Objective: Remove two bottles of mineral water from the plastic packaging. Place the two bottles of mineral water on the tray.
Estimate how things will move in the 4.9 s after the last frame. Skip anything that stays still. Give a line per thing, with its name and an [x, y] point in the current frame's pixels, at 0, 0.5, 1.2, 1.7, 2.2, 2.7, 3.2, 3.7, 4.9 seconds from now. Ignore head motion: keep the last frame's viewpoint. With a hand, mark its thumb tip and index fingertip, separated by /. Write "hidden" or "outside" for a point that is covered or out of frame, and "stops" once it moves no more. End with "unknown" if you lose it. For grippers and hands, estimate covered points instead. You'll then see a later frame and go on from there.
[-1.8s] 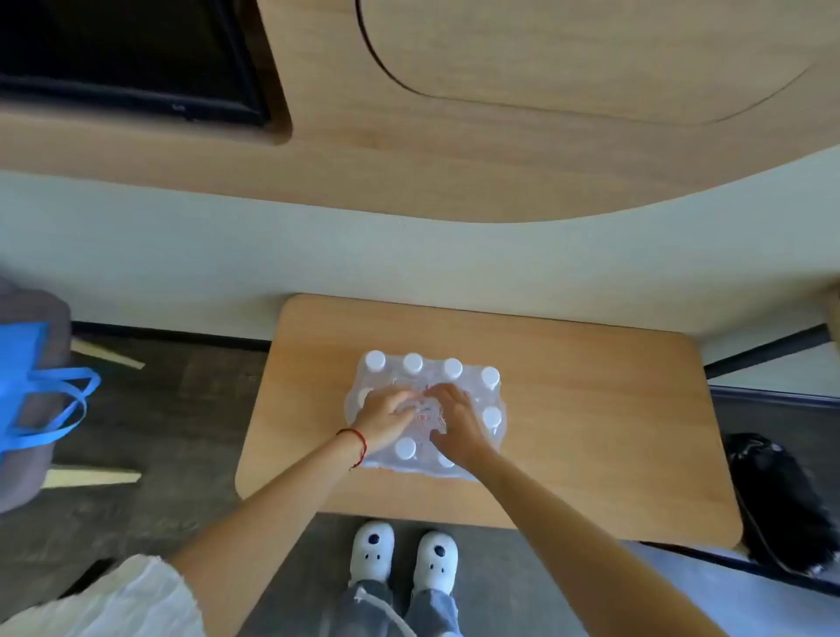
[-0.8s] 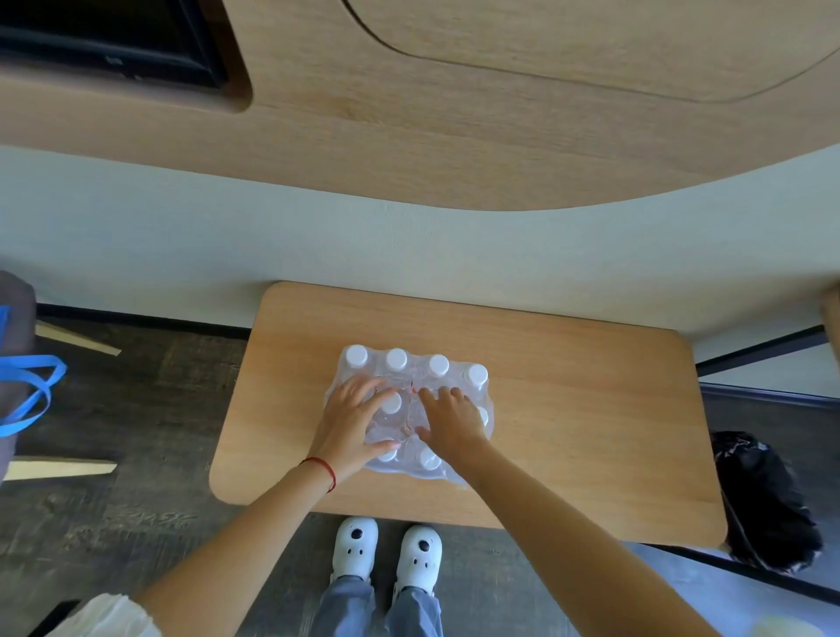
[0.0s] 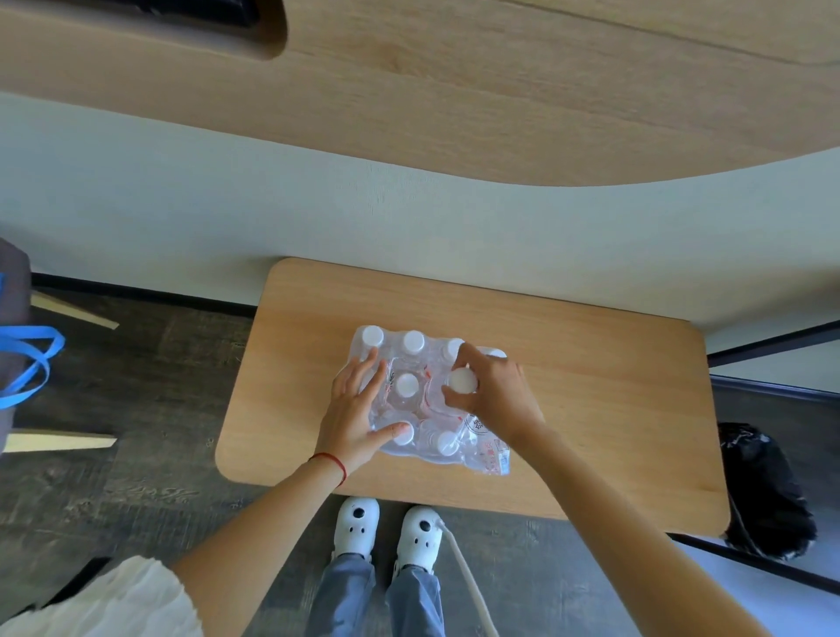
clear water bottle with white cap: [453, 401] [425, 368] [349, 370] [372, 358] [624, 443] outside outside outside outside
clear water bottle with white cap: [407, 393] [407, 395] [407, 399] [467, 363] outside hidden outside outside outside
left hand: [406, 425]/[384, 356] [461, 404]/[459, 344] [382, 393]/[388, 340] [412, 379]/[416, 331] [727, 454]/[712, 402] outside outside outside outside
right hand: [445, 391]/[462, 374] [415, 283]/[450, 291] [390, 405]/[397, 376] [495, 311]/[490, 331] outside unknown

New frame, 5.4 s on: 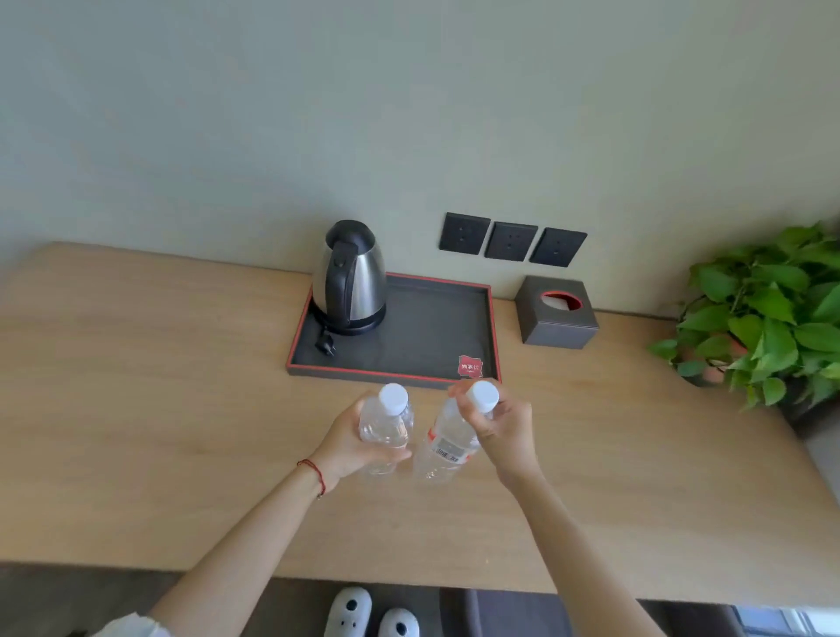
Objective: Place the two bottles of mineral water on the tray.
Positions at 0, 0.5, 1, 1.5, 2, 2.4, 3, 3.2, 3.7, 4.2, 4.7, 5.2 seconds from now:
clear water bottle with white cap: [385, 432] [401, 417] [407, 414] [404, 413] [407, 413] [407, 406] [409, 406] [410, 406] [400, 399] [432, 295] [436, 261] [440, 261]
clear water bottle with white cap: [453, 437] [464, 425] [460, 425] [469, 334] [468, 285] [470, 273] [469, 268] stops
left hand: [410, 456]/[397, 411] [424, 441]/[409, 399] [449, 378]/[429, 394] [437, 373]/[418, 395] [435, 376]/[415, 395] [438, 371]/[416, 392] [437, 375]/[420, 393] [439, 375]/[422, 393] [419, 401]/[425, 380] [456, 256]/[434, 257] [455, 220]/[431, 225] [457, 238]/[445, 225]
right hand: [451, 394]/[451, 399] [457, 407]/[451, 397] [450, 392]/[476, 390] [478, 297]/[489, 295] [475, 258]/[473, 251] [477, 241]/[471, 237] [476, 234]/[473, 222] [481, 230]/[476, 222] [482, 233]/[474, 223] [483, 233]/[476, 224] [483, 231]/[474, 221] [479, 239]/[475, 220]

